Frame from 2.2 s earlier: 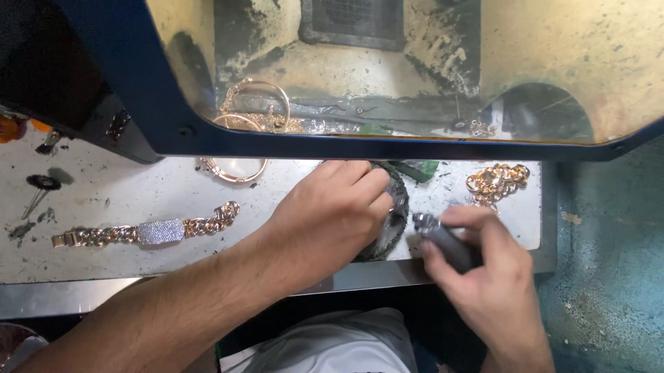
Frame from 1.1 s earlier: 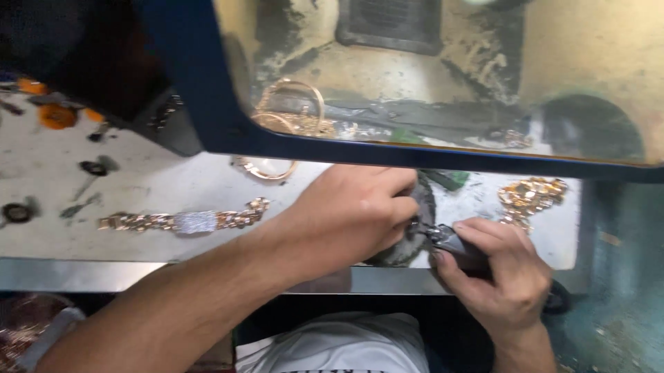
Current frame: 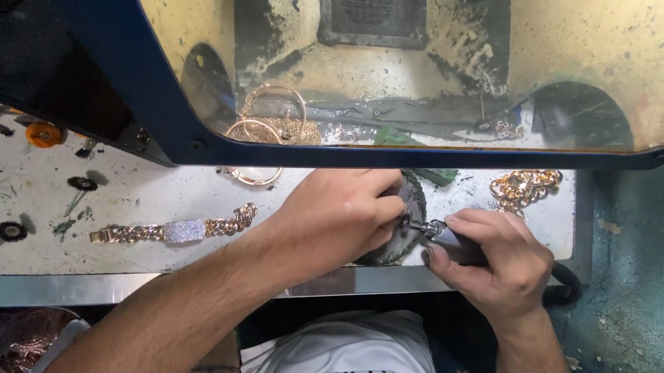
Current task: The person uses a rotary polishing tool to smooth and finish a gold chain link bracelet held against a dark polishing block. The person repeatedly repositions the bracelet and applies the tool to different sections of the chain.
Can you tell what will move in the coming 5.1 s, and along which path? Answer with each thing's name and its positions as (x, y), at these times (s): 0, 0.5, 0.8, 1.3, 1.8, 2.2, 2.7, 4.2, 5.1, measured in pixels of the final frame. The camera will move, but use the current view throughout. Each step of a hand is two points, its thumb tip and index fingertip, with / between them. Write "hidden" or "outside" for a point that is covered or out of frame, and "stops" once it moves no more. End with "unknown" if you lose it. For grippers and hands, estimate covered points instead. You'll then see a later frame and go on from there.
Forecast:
gray rotary polishing tool: (460, 243) (466, 245) (463, 243) (463, 242) (464, 242) (474, 239) (466, 238) (531, 238) (499, 236)
gold chain link bracelet: (404, 221) (407, 231) (403, 229) (403, 227) (404, 226) (403, 225) (408, 223) (383, 208) (410, 226)
left hand: (378, 220)/(368, 219) (398, 226)/(386, 226) (394, 225)/(383, 220) (393, 225)/(385, 220) (395, 224)/(386, 220) (389, 224)/(399, 218) (394, 216)/(375, 222) (405, 215)/(415, 214) (410, 251)/(419, 217)
right hand: (430, 242)/(454, 222) (430, 247)/(458, 224) (432, 244)/(454, 222) (431, 241)/(454, 221) (433, 243)/(454, 221) (440, 243)/(471, 220) (436, 239)/(459, 218) (470, 226)/(523, 205) (446, 236)/(478, 188)

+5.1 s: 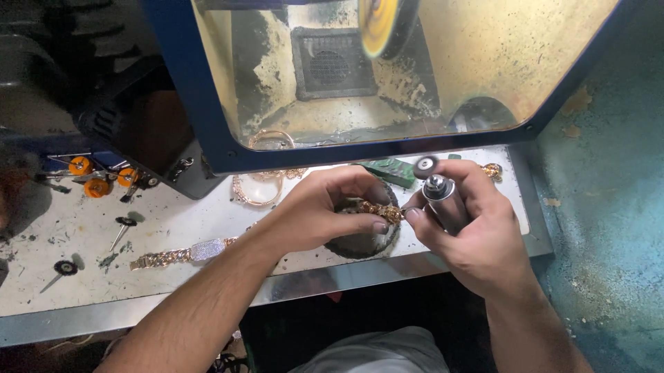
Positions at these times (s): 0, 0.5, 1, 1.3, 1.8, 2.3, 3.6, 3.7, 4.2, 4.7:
gray rotary polishing tool: (447, 206) (445, 212) (425, 216) (446, 213) (439, 194) (454, 186) (433, 214) stops
green polishing compound bar: (386, 169) (386, 169) (386, 169) (386, 169) (386, 173) hidden (379, 150) stops
left hand: (385, 228)/(386, 202) (386, 228)/(390, 211) (378, 225)/(380, 220) (370, 219)/(349, 223) (377, 212)/(369, 211) (380, 208)/(368, 208) (377, 210)/(365, 207) (378, 210)/(365, 209) (372, 221)/(376, 222) (375, 218)/(370, 218)
right hand: (411, 215)/(425, 175) (409, 221)/(423, 180) (396, 219)/(414, 189) (426, 214)/(447, 197) (424, 200)/(445, 179) (435, 194)/(453, 168) (412, 224)/(429, 201) (412, 223)/(427, 202) (409, 232)/(426, 208) (412, 230)/(420, 207)

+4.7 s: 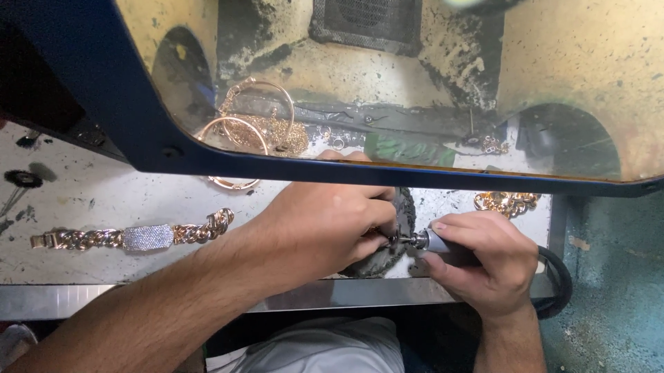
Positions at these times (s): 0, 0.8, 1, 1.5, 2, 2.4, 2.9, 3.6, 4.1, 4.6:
gray rotary polishing tool: (448, 247) (477, 246) (449, 244) (442, 230) (445, 232) (438, 219) (467, 226) (445, 266) (467, 259) (442, 259)
left hand: (381, 233)/(375, 233) (376, 232)/(363, 232) (381, 222)/(360, 236) (389, 236)/(356, 237) (384, 231)/(365, 233) (381, 232)/(394, 226) (374, 224)/(360, 231) (376, 224)/(362, 230) (375, 229)/(364, 232) (376, 226)/(355, 231)
right hand: (420, 254)/(438, 229) (441, 248)/(467, 210) (409, 250)/(428, 205) (392, 243)/(425, 183) (403, 241)/(437, 183) (406, 226)/(445, 190) (442, 223)/(478, 204) (421, 271)/(444, 249) (434, 263)/(464, 245) (417, 259)/(443, 240)

